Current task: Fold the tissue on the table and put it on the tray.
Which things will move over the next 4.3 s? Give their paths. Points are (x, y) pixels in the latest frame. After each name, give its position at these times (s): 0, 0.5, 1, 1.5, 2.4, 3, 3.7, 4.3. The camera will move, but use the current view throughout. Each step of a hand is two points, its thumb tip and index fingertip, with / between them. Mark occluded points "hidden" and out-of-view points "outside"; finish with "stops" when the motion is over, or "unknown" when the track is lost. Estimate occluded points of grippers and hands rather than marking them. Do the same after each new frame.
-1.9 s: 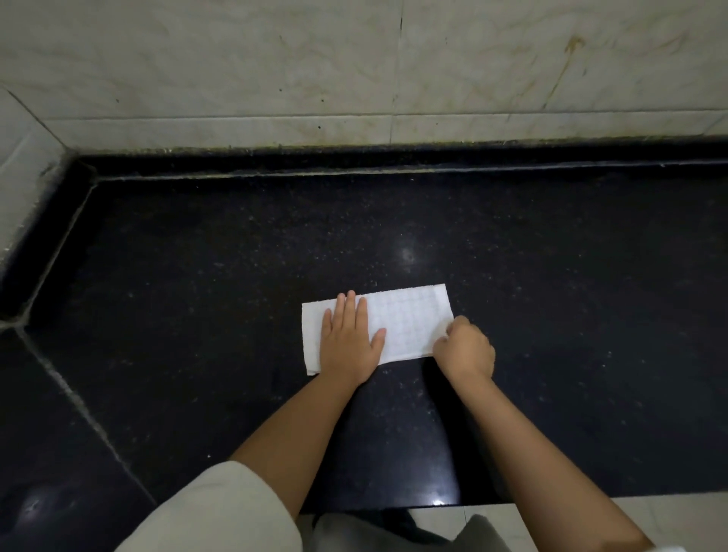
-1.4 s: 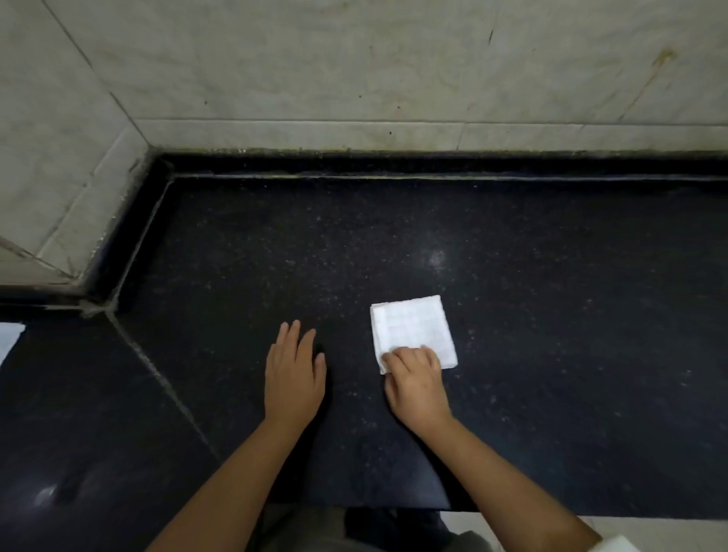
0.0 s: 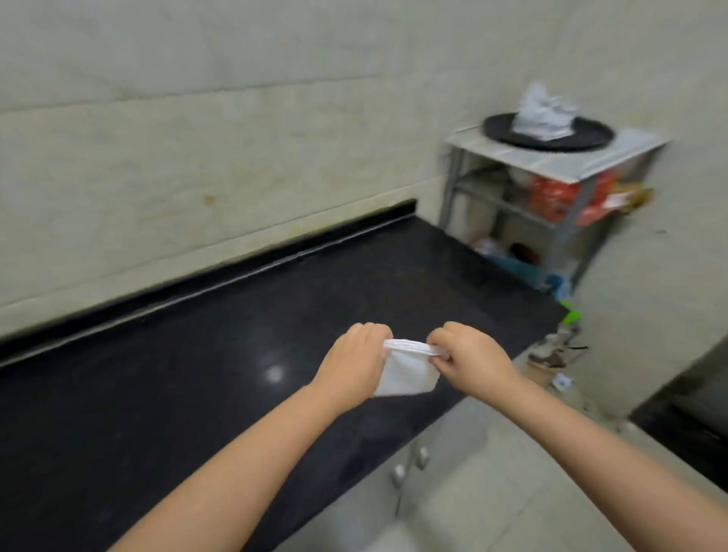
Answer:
white tissue: (406, 366) (645, 237) (667, 70) (645, 35) (647, 57) hidden hidden hidden
left hand: (380, 344)/(387, 337) (573, 234)/(595, 219) (629, 51)/(622, 56) (612, 47)/(604, 49) (567, 67)/(544, 53) (616, 396)/(562, 415) unknown
right hand: (434, 354)/(430, 347) (671, 209)/(670, 216) (685, 57)/(677, 65) (627, 54)/(618, 52) (580, 64)/(564, 43) (564, 312)/(487, 267) unknown

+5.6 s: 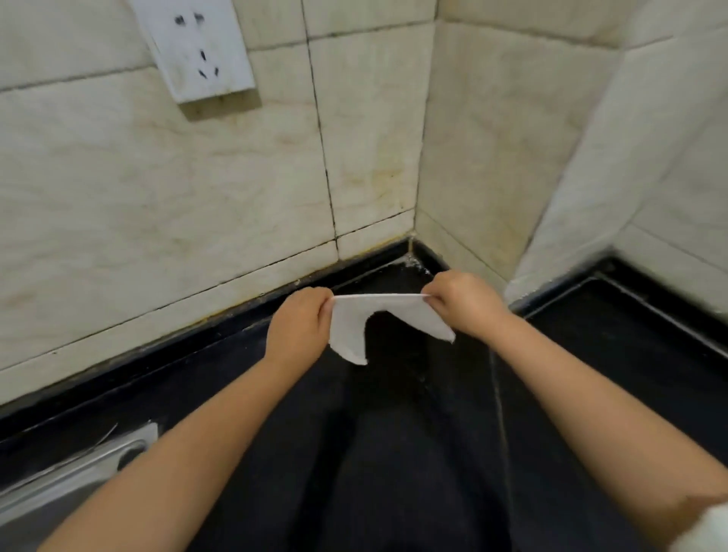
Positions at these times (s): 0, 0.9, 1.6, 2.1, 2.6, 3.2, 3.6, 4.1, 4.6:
white tissue: (384, 310) outside outside outside outside outside outside outside outside
left hand: (328, 293)/(331, 305) outside outside outside outside outside outside outside outside

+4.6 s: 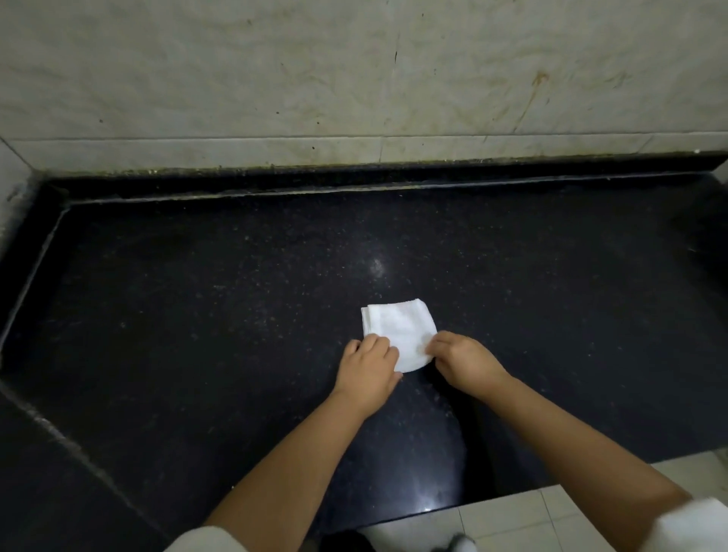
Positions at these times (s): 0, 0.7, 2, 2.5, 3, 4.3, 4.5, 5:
white tissue: (400, 333) outside outside outside outside hidden hidden hidden
left hand: (394, 408)/(386, 382) outside outside outside outside unknown
right hand: (440, 356)/(429, 353) outside outside outside outside unknown

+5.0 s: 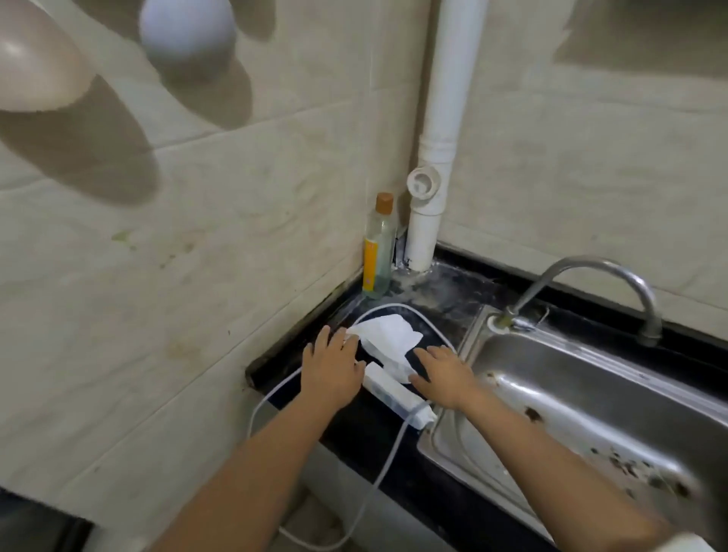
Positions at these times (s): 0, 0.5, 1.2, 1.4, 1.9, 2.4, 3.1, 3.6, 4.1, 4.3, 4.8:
white tissue: (388, 340) (390, 347) (591, 396) outside hidden hidden hidden hidden hidden hidden hidden
left hand: (362, 356)/(354, 328) (370, 338)/(369, 326) (638, 358)/(622, 365) outside unknown
right hand: (409, 374)/(416, 351) (412, 350)/(413, 364) (673, 371)/(661, 374) outside unknown

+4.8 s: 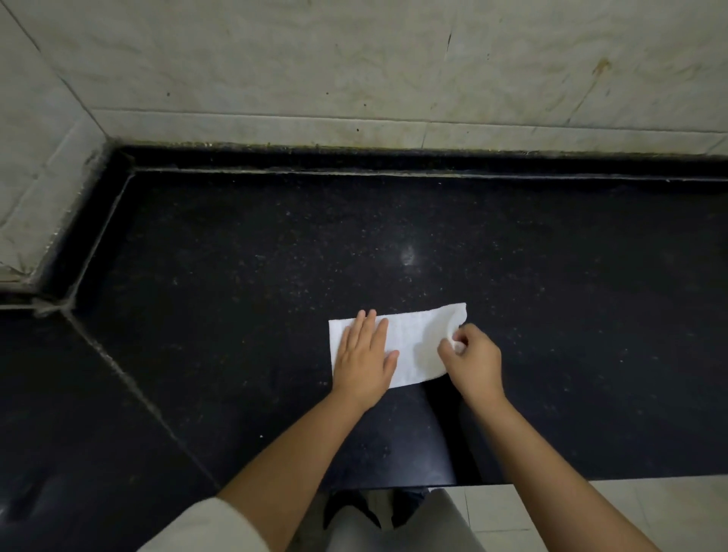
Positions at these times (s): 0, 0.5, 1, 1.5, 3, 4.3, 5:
white tissue: (405, 346) (357, 350) (354, 346) (650, 396) outside outside outside
left hand: (392, 344)/(380, 309) (290, 376)/(286, 358) (351, 414)/(341, 392) (626, 374)/(622, 370) outside outside outside
right hand: (447, 343)/(454, 349) (352, 393)/(347, 378) (388, 370)/(384, 380) (705, 384)/(675, 362) outside outside outside

